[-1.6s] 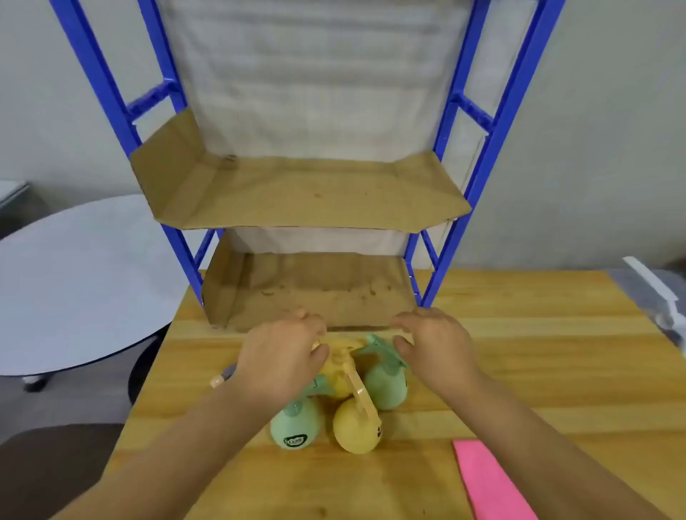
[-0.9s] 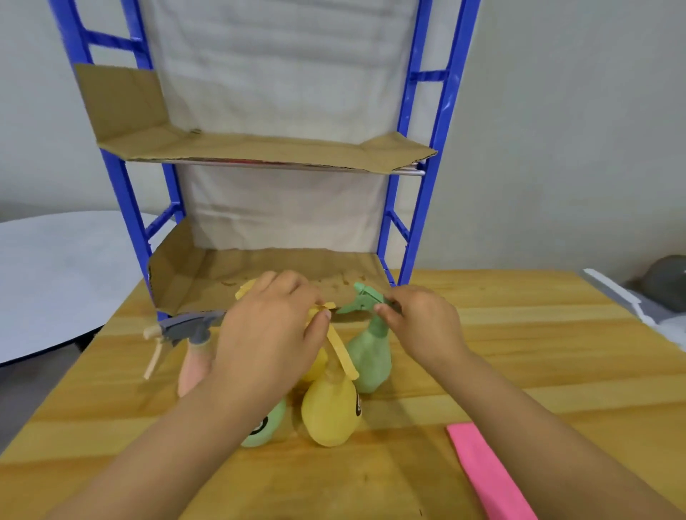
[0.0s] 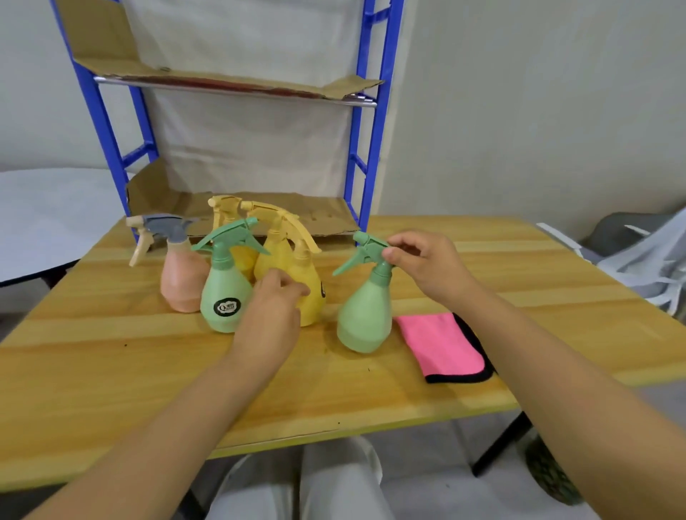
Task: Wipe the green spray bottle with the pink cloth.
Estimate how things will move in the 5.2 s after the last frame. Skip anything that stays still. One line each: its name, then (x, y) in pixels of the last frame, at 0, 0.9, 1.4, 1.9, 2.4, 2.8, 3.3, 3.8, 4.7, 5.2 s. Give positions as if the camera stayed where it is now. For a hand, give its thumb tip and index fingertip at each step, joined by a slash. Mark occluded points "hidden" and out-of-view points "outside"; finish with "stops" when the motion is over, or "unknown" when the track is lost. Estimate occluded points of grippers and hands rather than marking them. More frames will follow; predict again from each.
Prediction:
green spray bottle: (367, 303) (363, 297) (363, 297) (363, 297) (338, 301) (326, 299) (320, 292) (319, 295) (329, 299) (322, 306)
pink cloth with black trim: (443, 346) (443, 346) (440, 350) (442, 335) (408, 284) (342, 301) (332, 345) (385, 327) (340, 347) (341, 321)
yellow spray bottle: (305, 281) (328, 255) stops
left hand: (287, 312)/(303, 289) (298, 286)/(307, 273) (368, 341)/(379, 335) (353, 256)/(341, 232) (319, 258)/(333, 250) (313, 256)/(326, 257) (301, 249)/(315, 248) (283, 268)/(284, 248) (334, 281)/(328, 267) (334, 282)/(342, 275)
right hand: (384, 253)/(383, 257) (396, 269)/(394, 247) (440, 339)/(452, 324) (459, 316)/(437, 301) (403, 271)/(406, 261) (349, 305)/(337, 291) (348, 353)/(319, 342) (399, 329)/(378, 310) (348, 353)/(335, 351) (338, 335)/(325, 325)

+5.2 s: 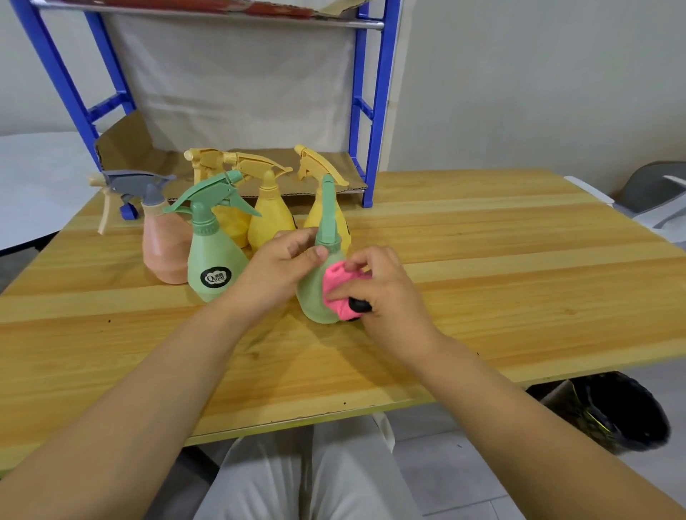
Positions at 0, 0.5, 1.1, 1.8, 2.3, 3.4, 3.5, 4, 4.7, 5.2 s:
green spray bottle: (320, 273) (320, 271) (323, 267) (316, 268) (311, 269) (296, 279) (294, 280) (300, 275) (306, 277) (308, 282)
pink cloth with black trim: (345, 291) (354, 282) (342, 318) (342, 316) (334, 309) (331, 284) (328, 287) (339, 281) (343, 325) (310, 348)
left hand: (335, 245)/(345, 237) (335, 247)/(329, 223) (320, 239)/(328, 229) (312, 234)/(330, 229) (319, 240)/(303, 224) (307, 250)/(318, 231) (306, 249)/(319, 232) (299, 249)/(317, 237) (306, 247)/(314, 229) (315, 255)/(313, 237)
right hand: (343, 306)/(327, 295) (362, 291)/(342, 278) (339, 325)/(332, 321) (341, 334)/(328, 321) (354, 303)/(335, 301) (333, 281)/(320, 262) (327, 288)/(310, 268) (349, 287)/(330, 267) (352, 351)/(338, 318) (332, 347)/(310, 337)

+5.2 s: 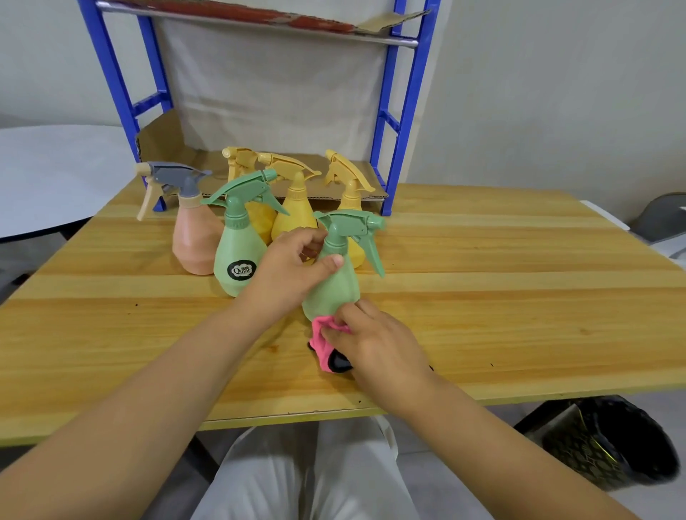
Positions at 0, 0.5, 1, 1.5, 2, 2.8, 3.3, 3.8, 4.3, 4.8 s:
pink cloth with black trim: (329, 344) (369, 326) (354, 335) (371, 323) (371, 319) (366, 322) (365, 324) (423, 267) (351, 250) (406, 224)
left hand: (341, 255)/(339, 238) (334, 257)/(350, 242) (353, 287)/(345, 246) (359, 301)/(329, 243) (342, 305)/(336, 251) (334, 311)/(330, 261) (349, 306)/(335, 250) (348, 308)/(333, 252) (347, 311)/(340, 254) (335, 308)/(332, 243)
right hand: (351, 345)/(329, 334) (376, 342)/(358, 323) (358, 334)/(342, 324) (365, 337)/(358, 318) (370, 330)/(361, 318) (366, 328)/(354, 320) (369, 327)/(355, 318) (420, 274)/(419, 252) (350, 245)/(345, 227) (403, 219)/(409, 200)

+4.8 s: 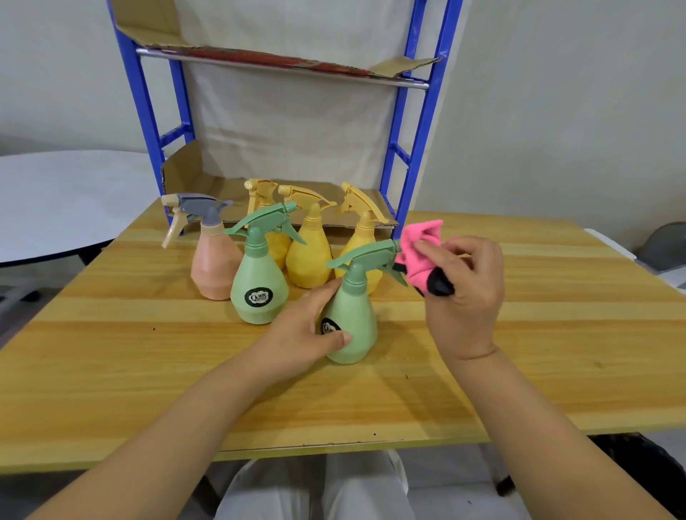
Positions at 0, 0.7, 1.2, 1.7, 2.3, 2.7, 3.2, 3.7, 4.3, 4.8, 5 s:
green spray bottle: (350, 311) (359, 316) (368, 315) (362, 309) (364, 300) (360, 294) (360, 287) (353, 262) (296, 253) (294, 262) (291, 257)
pink cloth with black trim: (422, 257) (412, 288) (394, 280) (378, 318) (405, 333) (383, 315) (395, 350) (399, 317) (398, 286) (352, 291) (339, 316)
left hand: (350, 337)/(348, 273) (342, 302)/(348, 255) (367, 271)/(375, 248) (351, 254)/(376, 249) (353, 305)/(351, 295) (370, 286)/(346, 256) (363, 268)/(358, 252) (357, 232)/(358, 219) (272, 214)/(273, 219) (290, 229)/(283, 241) (275, 224)/(282, 241)
right hand: (419, 252)/(425, 235) (403, 289)/(413, 262) (385, 276)/(391, 258) (379, 319)/(371, 302) (408, 344)/(399, 324) (393, 332)/(379, 290) (426, 375)/(405, 346) (411, 320)/(400, 283) (397, 289)/(416, 260) (339, 303)/(357, 260) (328, 315)/(335, 284)

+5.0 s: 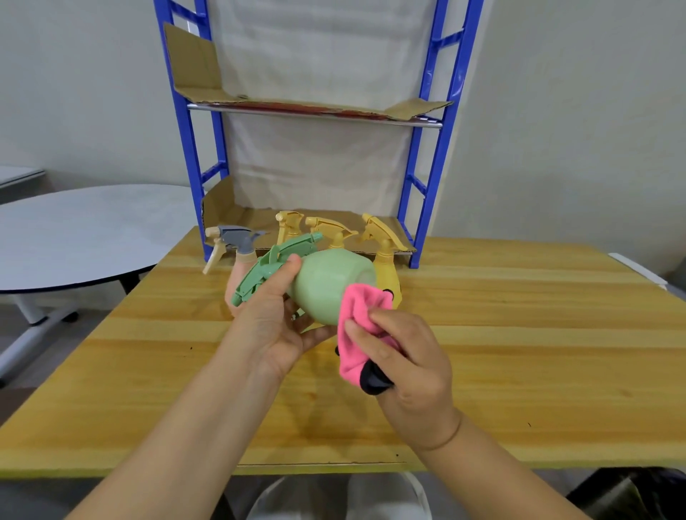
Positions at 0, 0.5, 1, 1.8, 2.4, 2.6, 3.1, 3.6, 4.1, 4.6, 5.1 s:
green spray bottle: (319, 283) (288, 296) (143, 279) (136, 286) (142, 290) stops
green spray bottle: (297, 252) (297, 252) (297, 252) (297, 252) (291, 301) (321, 318) (343, 331) (345, 332) (336, 344) stops
pink cloth with black trim: (363, 337) (342, 305) (295, 339) (328, 341) (396, 346) (398, 349) (362, 341) (358, 387) (366, 344) (353, 373) (352, 349)
left hand: (306, 254)/(310, 268) (276, 267)/(279, 270) (154, 266)/(133, 252) (154, 290)/(119, 282) (296, 277)/(294, 271) (328, 291)/(325, 279) (346, 310)/(367, 301) (344, 309)/(360, 298) (350, 326)/(347, 314) (346, 326)/(341, 317) (349, 322)/(361, 314)
right hand: (354, 336)/(360, 308) (335, 305)/(343, 272) (300, 340)/(291, 308) (339, 344)/(323, 314) (405, 347)/(399, 315) (403, 349)/(399, 318) (351, 356)/(361, 314) (368, 387)/(344, 378) (367, 348)/(363, 324) (361, 379)/(349, 369) (367, 348)/(352, 334)

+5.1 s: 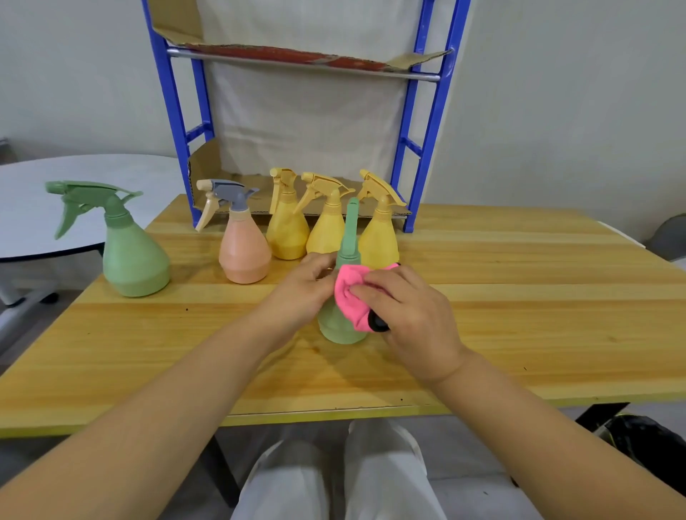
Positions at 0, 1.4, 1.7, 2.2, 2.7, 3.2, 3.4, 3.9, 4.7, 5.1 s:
green spray bottle: (342, 292) (336, 292) (341, 292) (331, 290) (331, 286) (332, 285) (332, 284) (329, 283) (326, 279) (310, 285)
pink cloth with black trim: (357, 297) (353, 306) (348, 331) (351, 301) (342, 340) (334, 333) (352, 322) (346, 263) (359, 319) (369, 318)
left hand: (352, 273)/(365, 263) (337, 267)/(348, 257) (332, 272)/(346, 261) (320, 267)/(333, 252) (326, 273)/(338, 258) (327, 272)/(341, 260) (304, 237)/(322, 220) (317, 233)/(342, 213) (326, 226)/(349, 204) (341, 218)/(332, 217)
right hand: (372, 295)/(356, 282) (365, 297)/(351, 289) (355, 325)/(339, 320) (369, 287)/(347, 279) (348, 339)/(329, 334) (342, 339)/(320, 320) (358, 319)/(342, 303) (345, 248)/(345, 237) (374, 327)/(351, 305) (373, 316)/(363, 294)

